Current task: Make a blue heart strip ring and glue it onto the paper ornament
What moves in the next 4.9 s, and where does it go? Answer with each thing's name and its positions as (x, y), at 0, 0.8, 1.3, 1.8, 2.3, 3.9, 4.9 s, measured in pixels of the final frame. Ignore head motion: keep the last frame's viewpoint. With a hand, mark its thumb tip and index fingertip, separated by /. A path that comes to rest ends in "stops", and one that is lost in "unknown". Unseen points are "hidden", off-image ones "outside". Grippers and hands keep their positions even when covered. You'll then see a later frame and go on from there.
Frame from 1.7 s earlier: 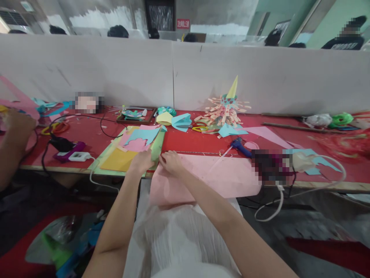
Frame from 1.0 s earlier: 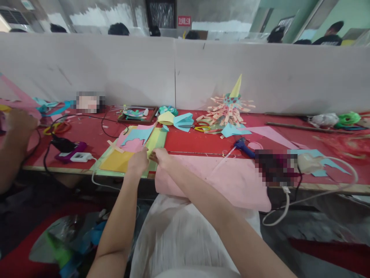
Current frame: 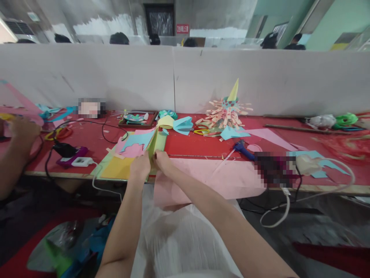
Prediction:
yellow paper sheets: (156, 145) (197, 159) (196, 160) (198, 153) (201, 155) (198, 169) (195, 161)
left hand: (147, 160)/(148, 155) (177, 156)/(173, 153) (178, 164)/(177, 157) (178, 164)/(180, 157) (178, 155)/(181, 154) (180, 155)/(177, 158) (179, 153)/(179, 146)
right hand: (154, 157)/(154, 159) (222, 162)/(218, 160) (215, 165)/(212, 164) (222, 166)/(216, 159) (222, 156)/(220, 153) (222, 155)/(219, 157) (216, 159)/(211, 153)

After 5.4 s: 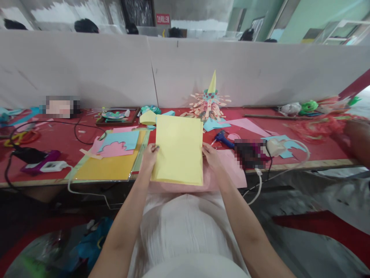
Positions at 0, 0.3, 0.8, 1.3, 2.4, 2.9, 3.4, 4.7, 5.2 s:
peach paper sheet: hidden hidden hidden hidden hidden (214, 128) (209, 141) (205, 162) (205, 167)
left hand: (159, 148)/(159, 146) (156, 148)/(156, 146) (158, 147)/(158, 147) (158, 148)/(158, 147) (167, 149)/(164, 149) (158, 147)/(158, 146) (158, 147)/(159, 146) (159, 149)/(157, 151) (156, 148)/(154, 150)
right hand: (201, 148)/(199, 143) (204, 147)/(202, 143) (202, 148)/(200, 142) (203, 148)/(202, 141) (200, 148)/(198, 141) (225, 120)/(223, 122) (210, 134)/(208, 136) (201, 142)/(198, 144) (201, 143)/(199, 143)

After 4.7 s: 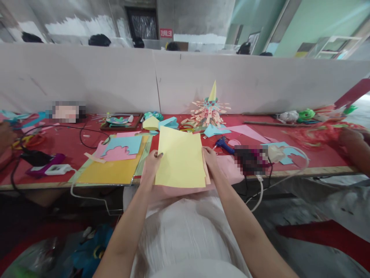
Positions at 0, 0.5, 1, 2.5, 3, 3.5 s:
yellow paper sheets: (180, 158) (180, 158) (181, 160) (186, 161) (183, 172) (183, 172)
peach paper sheet: (206, 168) (207, 172) (205, 178) (219, 116) (186, 144) (179, 161)

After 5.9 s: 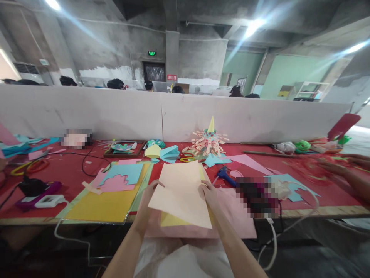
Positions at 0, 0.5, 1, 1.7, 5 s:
peach paper sheet: (182, 192) (183, 175) (182, 174) (183, 174) (183, 165)
right hand: (202, 186)/(199, 183) (199, 187)/(197, 184) (200, 184)/(200, 185) (207, 179)/(201, 181) (212, 176)/(207, 172)

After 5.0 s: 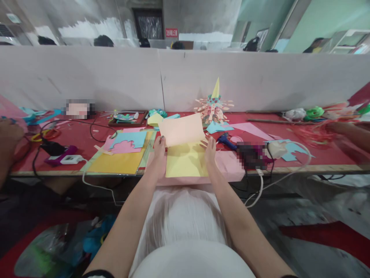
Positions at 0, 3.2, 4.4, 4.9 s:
peach paper sheet: (182, 130) (188, 140) stops
right hand: (210, 139)/(206, 136) (200, 143)/(199, 142) (204, 142)/(204, 145) (205, 142)/(205, 143)

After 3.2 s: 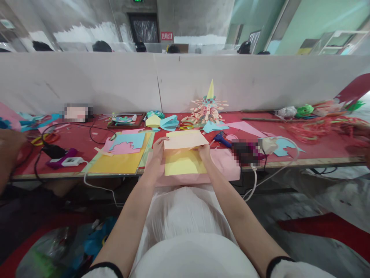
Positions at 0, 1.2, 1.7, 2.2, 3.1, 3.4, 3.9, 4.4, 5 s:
peach paper sheet: (185, 140) (182, 142) (184, 141) (189, 134) (176, 139) (185, 130) (183, 132) (179, 134) (179, 136)
right hand: (197, 142)/(196, 141) (200, 141)/(200, 144) (202, 140)/(202, 142) (203, 139)/(203, 142) (188, 146)/(188, 148) (198, 140)/(200, 145) (196, 140)/(197, 142) (193, 142)/(195, 142) (193, 142)/(194, 143)

